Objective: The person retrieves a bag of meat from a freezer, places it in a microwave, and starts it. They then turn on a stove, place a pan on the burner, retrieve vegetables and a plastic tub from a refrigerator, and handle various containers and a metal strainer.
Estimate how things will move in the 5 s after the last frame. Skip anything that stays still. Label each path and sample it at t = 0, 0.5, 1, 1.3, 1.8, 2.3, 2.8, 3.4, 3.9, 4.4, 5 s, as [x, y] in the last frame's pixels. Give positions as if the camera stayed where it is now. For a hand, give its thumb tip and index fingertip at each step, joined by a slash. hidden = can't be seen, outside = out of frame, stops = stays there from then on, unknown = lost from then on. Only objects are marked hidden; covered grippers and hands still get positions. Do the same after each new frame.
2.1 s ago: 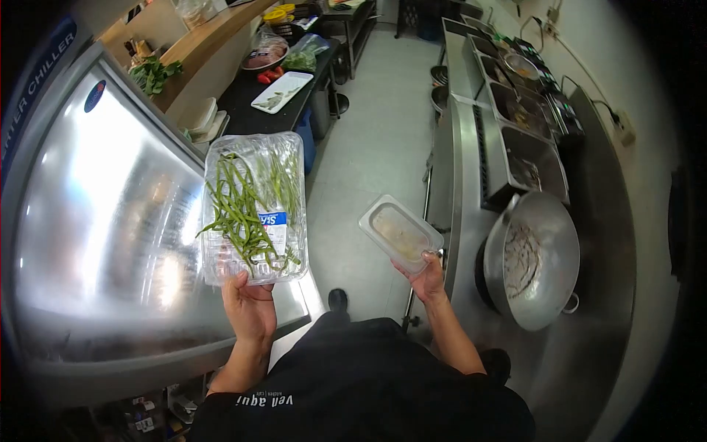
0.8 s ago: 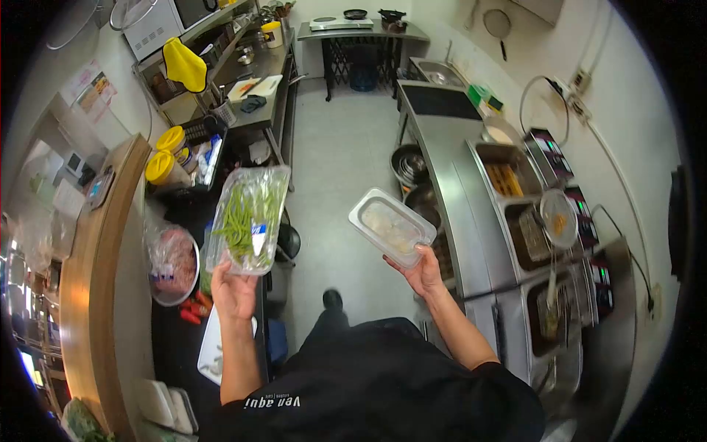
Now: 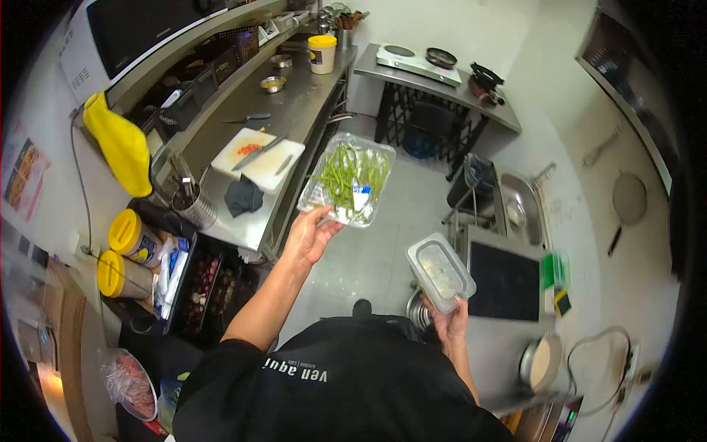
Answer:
clear tray of green vegetables: [348, 179] [310, 123] [307, 109] [305, 104] [305, 97] stops
clear lidded plastic tub: [441, 272] [381, 99] [335, 71] [316, 75] stops
white canister with yellow lid: [321, 54] [321, 54] [321, 54] [321, 54] [321, 54] [321, 53] [308, 52] [302, 46] stops
left hand: [325, 206]/[325, 200] [306, 127]/[298, 127] [306, 112]/[299, 114] [300, 108]/[295, 113] [301, 101]/[296, 103] [291, 97]/[279, 104] [280, 90]/[272, 100] [274, 85]/[267, 89] [319, 105]/[314, 110] [435, 168]/[446, 174] [417, 242]/[424, 254]
right hand: [458, 293]/[445, 278] [398, 103]/[387, 107] [345, 69]/[340, 74] [328, 70]/[324, 75] [332, 52]/[332, 53] [326, 45]/[322, 40] [312, 44]/[309, 39] [299, 38]/[299, 33] [311, 84]/[306, 88] [374, 127]/[373, 133] [398, 178]/[396, 183]

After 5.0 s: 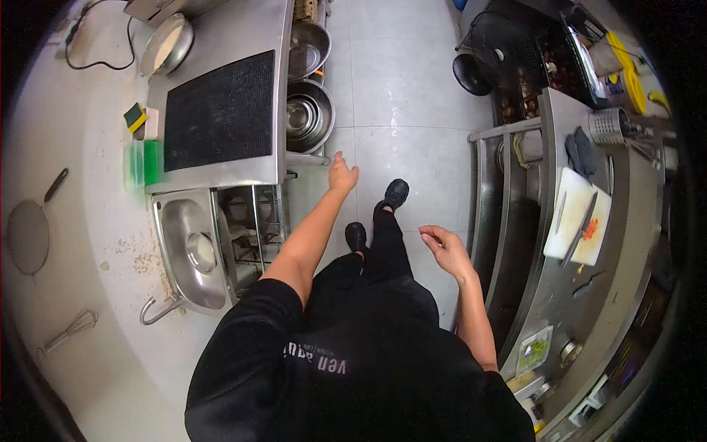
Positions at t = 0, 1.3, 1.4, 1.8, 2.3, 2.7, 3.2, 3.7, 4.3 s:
empty small steel bowl: [298, 116] [296, 105] [299, 107] [411, 130] [558, 356] [575, 389] [575, 373] [570, 373] [568, 374]
left hand: [355, 165]/[340, 151] [300, 110]/[295, 114] [294, 106]/[289, 111] [397, 106]/[400, 112] [561, 307]/[559, 305] [581, 357]/[582, 354] [580, 338]/[582, 334] [577, 346]/[580, 344] [581, 348]/[583, 346]
right hand: [424, 233]/[423, 227] [407, 69]/[413, 76] [406, 79]/[420, 88] [460, 186]/[473, 172] [537, 361]/[558, 360] [565, 387]/[572, 384] [571, 372]/[573, 369] [539, 394]/[538, 392] [546, 392]/[546, 392]

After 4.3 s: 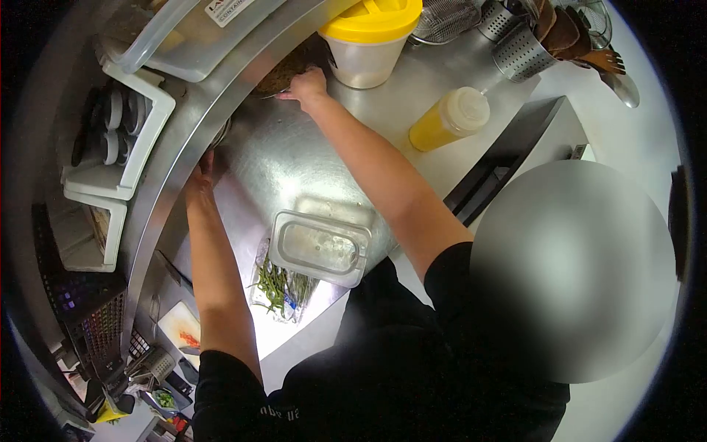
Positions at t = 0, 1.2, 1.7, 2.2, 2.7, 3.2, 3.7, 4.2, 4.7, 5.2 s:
white canister with yellow lid: [369, 36] [368, 36] [357, 72] [359, 151] [360, 149] [360, 148] [359, 146] [211, 180] [207, 196] [310, 155]
small steel bowl of orange liquid: [221, 133] hidden hidden [247, 103] hidden hidden hidden hidden hidden hidden
empty small steel bowl: [219, 130] hidden hidden [246, 100] hidden hidden hidden hidden hidden hidden
small steel bowl of brown food: [276, 77] [283, 80] [297, 55] [311, 33] [309, 42] stops
squeeze bottle of yellow oil: [447, 119] [447, 119] [447, 119] [447, 119] [447, 119] [447, 119] [447, 119] [447, 119] [447, 119] [416, 113]
left hand: [192, 146]/[190, 141] [260, 70]/[260, 66] [262, 61]/[261, 55] [280, 38]/[284, 32] [230, 139]/[234, 137] [210, 109]/[207, 104] [224, 95]/[226, 90] [170, 208]/[183, 189] [162, 224]/[173, 207] [254, 177]/[258, 154]
right hand: [289, 72]/[292, 60] [337, 44]/[354, 8] [363, 123]/[362, 91] [386, 198]/[382, 186] [384, 196]/[381, 184] [380, 204]/[378, 184] [381, 204]/[380, 185] [226, 221]/[205, 193] [331, 224]/[363, 190] [410, 143]/[431, 95]

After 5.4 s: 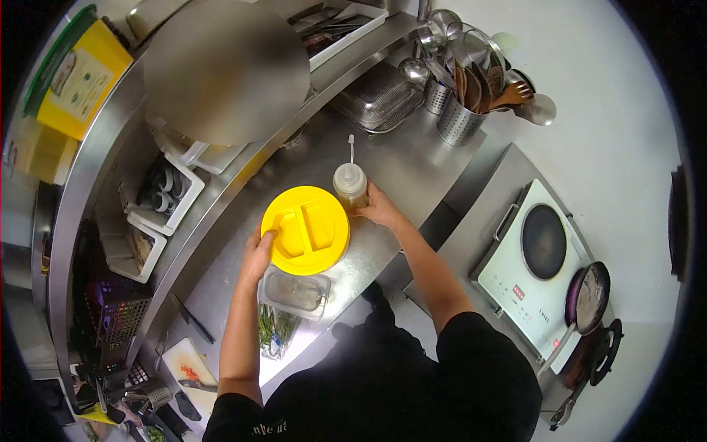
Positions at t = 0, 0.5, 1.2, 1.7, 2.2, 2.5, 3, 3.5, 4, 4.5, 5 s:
squeeze bottle of yellow oil: [350, 186] [302, 177] [402, 226] [218, 371] [107, 432] hidden hidden hidden hidden [32, 165] [32, 165]
labelled half-full squeeze bottle: hidden hidden hidden hidden hidden [26, 147] hidden [417, 161] [390, 199] [396, 202] [397, 199]
left hand: [272, 229]/[273, 212] [259, 208]/[265, 205] [234, 352]/[224, 347] [241, 382]/[196, 372] [127, 435]/[101, 420] unknown
right hand: [350, 209]/[360, 172] [308, 179]/[306, 175] [393, 237]/[394, 219] [229, 389]/[211, 360] unknown

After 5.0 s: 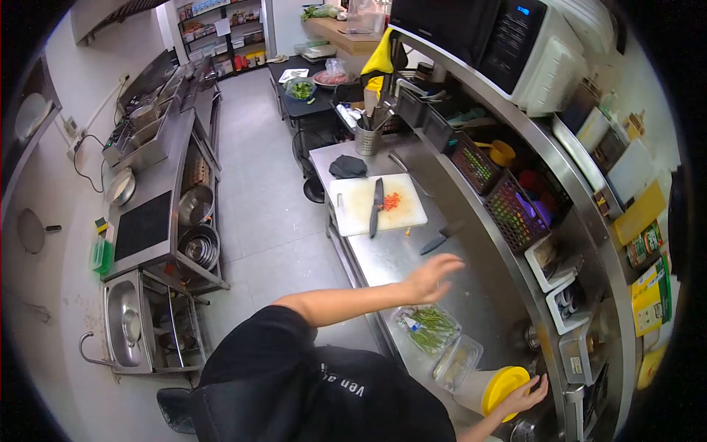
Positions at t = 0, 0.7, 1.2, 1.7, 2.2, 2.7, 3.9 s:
white canister with yellow lid: [495, 393] [495, 393] [495, 393] [495, 393] [500, 382] [498, 331] [517, 330]
rectangular metal mesh strainer: [530, 433] [530, 433] [530, 433] [530, 433] [537, 436] [524, 425] [524, 400]
left hand: [446, 280]/[460, 262] [314, 220]/[310, 199] [426, 303]/[440, 283] [509, 377]/[517, 362] [516, 366]/[517, 359] [506, 312]/[502, 308] [450, 392]/[463, 387]
right hand: [540, 376]/[547, 373] [470, 365]/[477, 361] outside outside outside outside [549, 426]/[538, 429]

